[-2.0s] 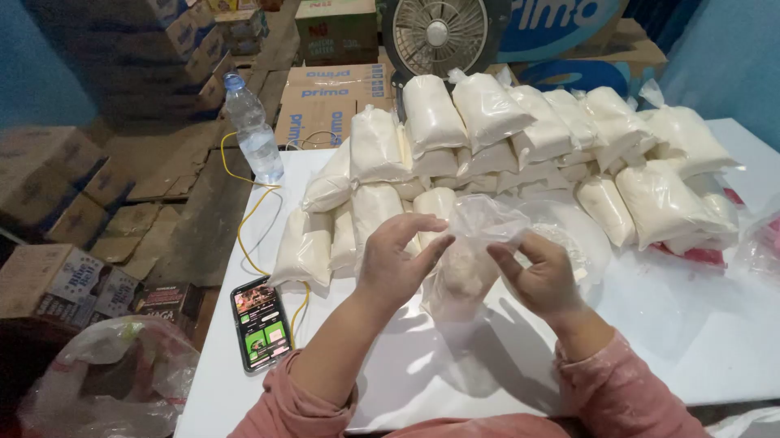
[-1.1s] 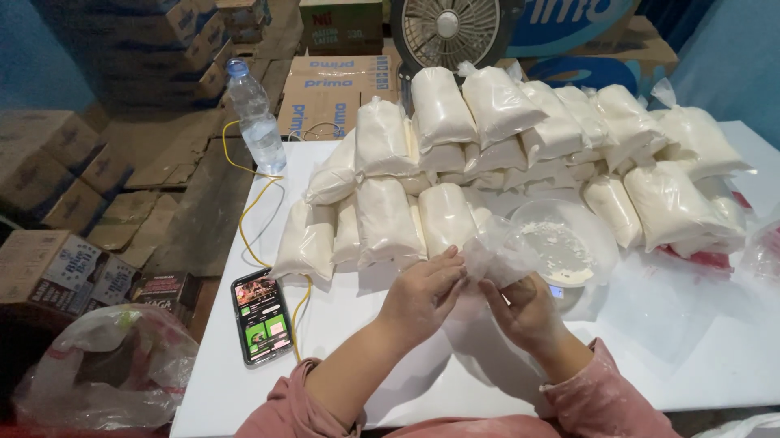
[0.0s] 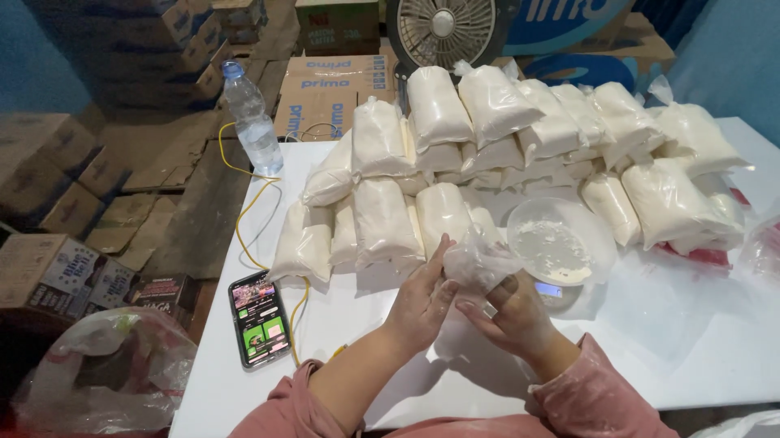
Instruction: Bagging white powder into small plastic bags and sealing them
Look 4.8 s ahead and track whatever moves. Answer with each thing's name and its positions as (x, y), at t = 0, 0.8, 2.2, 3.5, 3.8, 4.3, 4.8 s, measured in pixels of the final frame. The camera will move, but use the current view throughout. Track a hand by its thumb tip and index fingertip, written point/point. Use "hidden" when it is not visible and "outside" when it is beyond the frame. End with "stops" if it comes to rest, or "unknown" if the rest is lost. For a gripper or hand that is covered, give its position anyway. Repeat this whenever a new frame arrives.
clear plastic bag of white powder: (469, 282) (449, 280) (481, 266) (478, 263) (479, 262) (480, 265) (467, 279)
left hand: (453, 284)/(445, 237) (427, 272)/(454, 264) (474, 301)/(453, 244) (472, 300)/(454, 244) (472, 299)/(454, 245) (472, 299)/(452, 243) (495, 306)/(501, 268)
right hand: (454, 301)/(463, 277) (440, 288)/(452, 263) (500, 262)/(505, 230) (521, 267)/(526, 227) (540, 222)/(557, 228) (557, 232)/(555, 220) (554, 240)/(550, 224)

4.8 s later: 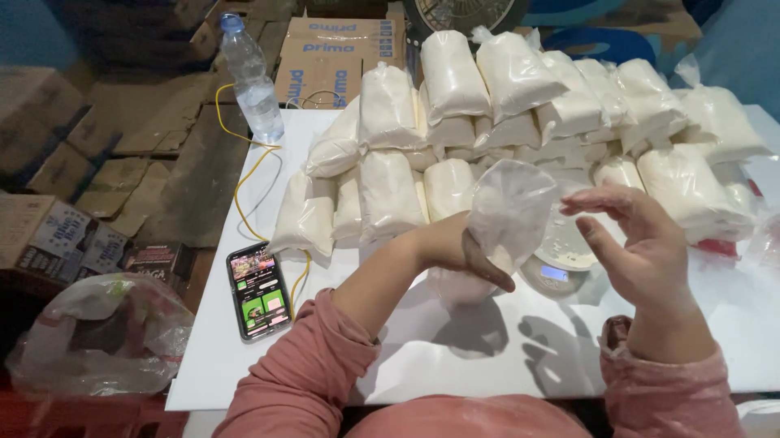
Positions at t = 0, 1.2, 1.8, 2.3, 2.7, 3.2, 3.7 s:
clear plastic bag of white powder: (481, 258) (485, 203) (480, 207) (494, 214) (500, 250) (491, 232) (490, 241)
left hand: (510, 287)/(517, 248) (460, 160)/(498, 157) (475, 173)/(494, 156) (504, 168)/(516, 178) (581, 200)/(569, 217) (531, 197)/(532, 202) (513, 200)/(531, 206)
right hand: (581, 220)/(578, 203) (471, 241)/(490, 243) (499, 240)/(494, 228) (457, 279)/(527, 208) (448, 290)/(473, 243) (455, 272)/(488, 227) (464, 270)/(477, 221)

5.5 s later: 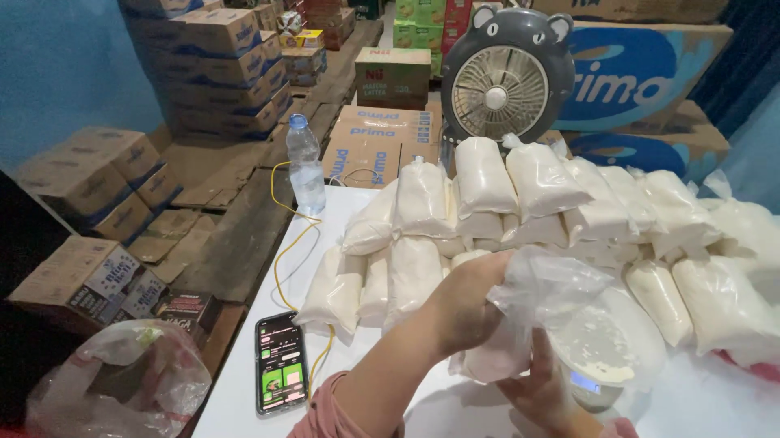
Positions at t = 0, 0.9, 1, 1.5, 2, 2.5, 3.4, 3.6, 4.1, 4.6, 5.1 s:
clear plastic bag of white powder: (505, 338) (504, 343) (504, 344) (515, 306) (524, 345) (525, 345) (546, 331) (545, 340) (545, 344) (547, 348) (547, 358)
left hand: (520, 289)/(534, 288) (520, 301)/(528, 310) (524, 296)/(523, 308) (499, 258)/(525, 257) (542, 284)/(544, 288) (505, 310)/(541, 277) (531, 272)/(548, 277) (539, 277)/(548, 283) (531, 297)/(530, 303) (536, 293)/(539, 307) (543, 312)/(523, 321)
right hand: (492, 372)/(542, 327) (494, 380)/(544, 338) (493, 376)/(544, 333) (527, 342)/(557, 334) (498, 367)/(543, 347) (512, 391)/(557, 343) (513, 358)/(587, 328) (543, 350)/(572, 305) (543, 375)/(510, 347) (576, 361)/(517, 361) (562, 348)/(517, 403)

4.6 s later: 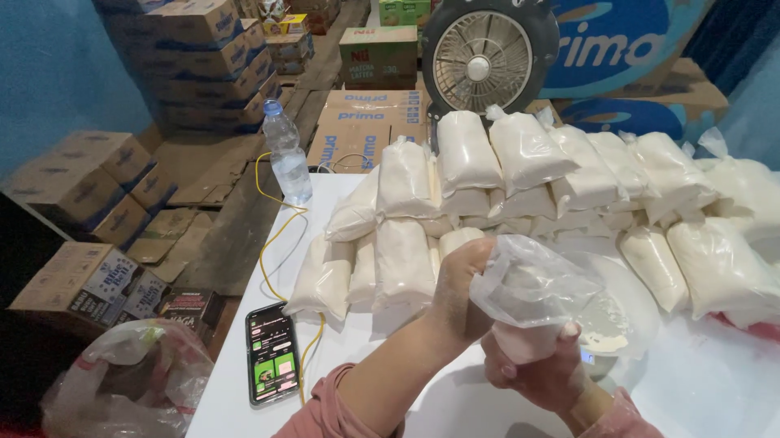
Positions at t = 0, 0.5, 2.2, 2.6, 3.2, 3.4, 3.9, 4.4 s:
clear plastic bag of white powder: (530, 321) (532, 331) (530, 339) (535, 338) (491, 295) (497, 289) (525, 343) (509, 336)
left hand: (516, 266)/(520, 279) (523, 285)/(504, 295) (518, 298)/(518, 306) (530, 308)/(520, 305) (461, 227)/(495, 237) (465, 230)/(485, 246) (518, 279)/(548, 312) (504, 264)/(527, 290)
right hand: (561, 332)/(503, 336) (549, 320)/(505, 378) unknown

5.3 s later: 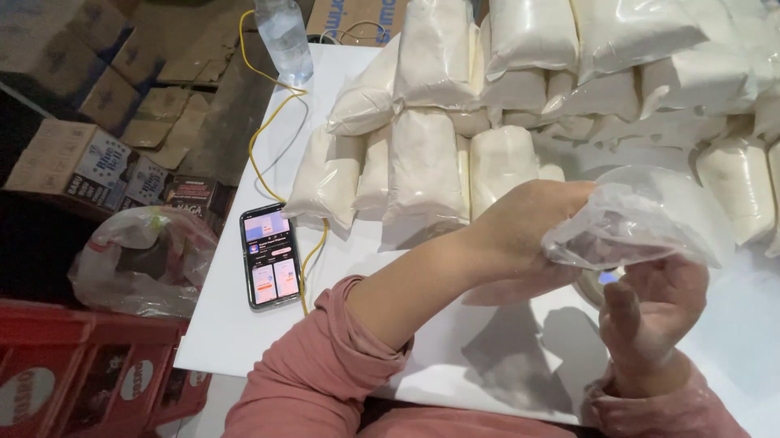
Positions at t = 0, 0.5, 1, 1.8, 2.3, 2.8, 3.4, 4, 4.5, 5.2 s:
clear plastic bag of white powder: (542, 274) (539, 283) (531, 289) (546, 288) (519, 278) (530, 283) (533, 281) (538, 239) (589, 256) (585, 253)
left hand: (601, 254)/(594, 236) (579, 248)/(592, 254) (570, 241)/(586, 269) (619, 231)/(607, 260) (580, 225)/(591, 248) (592, 231)/(600, 242) (592, 202)/(594, 226) (525, 145)/(562, 127) (591, 154)/(613, 170) (582, 176)/(619, 170)
right hand: (617, 287)/(625, 240) (637, 189)/(562, 211) (592, 262)/(573, 202) (651, 188)/(700, 193) (602, 220)/(599, 181) (638, 178)/(629, 178) (676, 229)/(709, 227) (499, 303)/(577, 225) (571, 264)/(625, 257) (529, 286)/(628, 241)

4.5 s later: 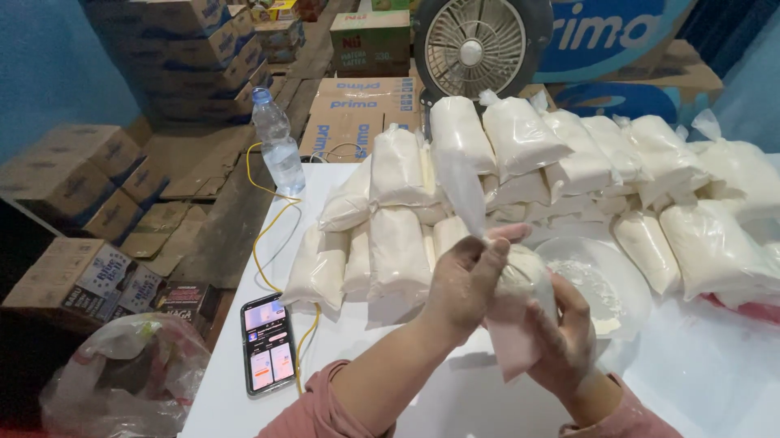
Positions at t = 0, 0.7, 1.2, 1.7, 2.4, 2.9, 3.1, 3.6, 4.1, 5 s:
clear plastic bag of white powder: (514, 304) (512, 303) (522, 294) (507, 292) (507, 289) (493, 300) (488, 321) (498, 356) (505, 344) (509, 365)
left hand: (492, 233)/(514, 242) (492, 248)/(522, 242) (488, 233)/(496, 255) (479, 246)/(482, 265) (478, 234)/(487, 246) (469, 260)/(493, 258) (504, 274)/(512, 293) (559, 327)/(549, 355) (537, 292)/(547, 314) (551, 328)/(555, 356)
right hand: (513, 317)/(536, 302) (485, 339)/(535, 290) (584, 328)/(482, 298) (543, 277)/(491, 319) (522, 349)/(536, 297) (509, 303)/(493, 343) (532, 321)/(544, 304) (574, 285)/(567, 281) (604, 260)/(594, 254) (607, 299)/(573, 318)

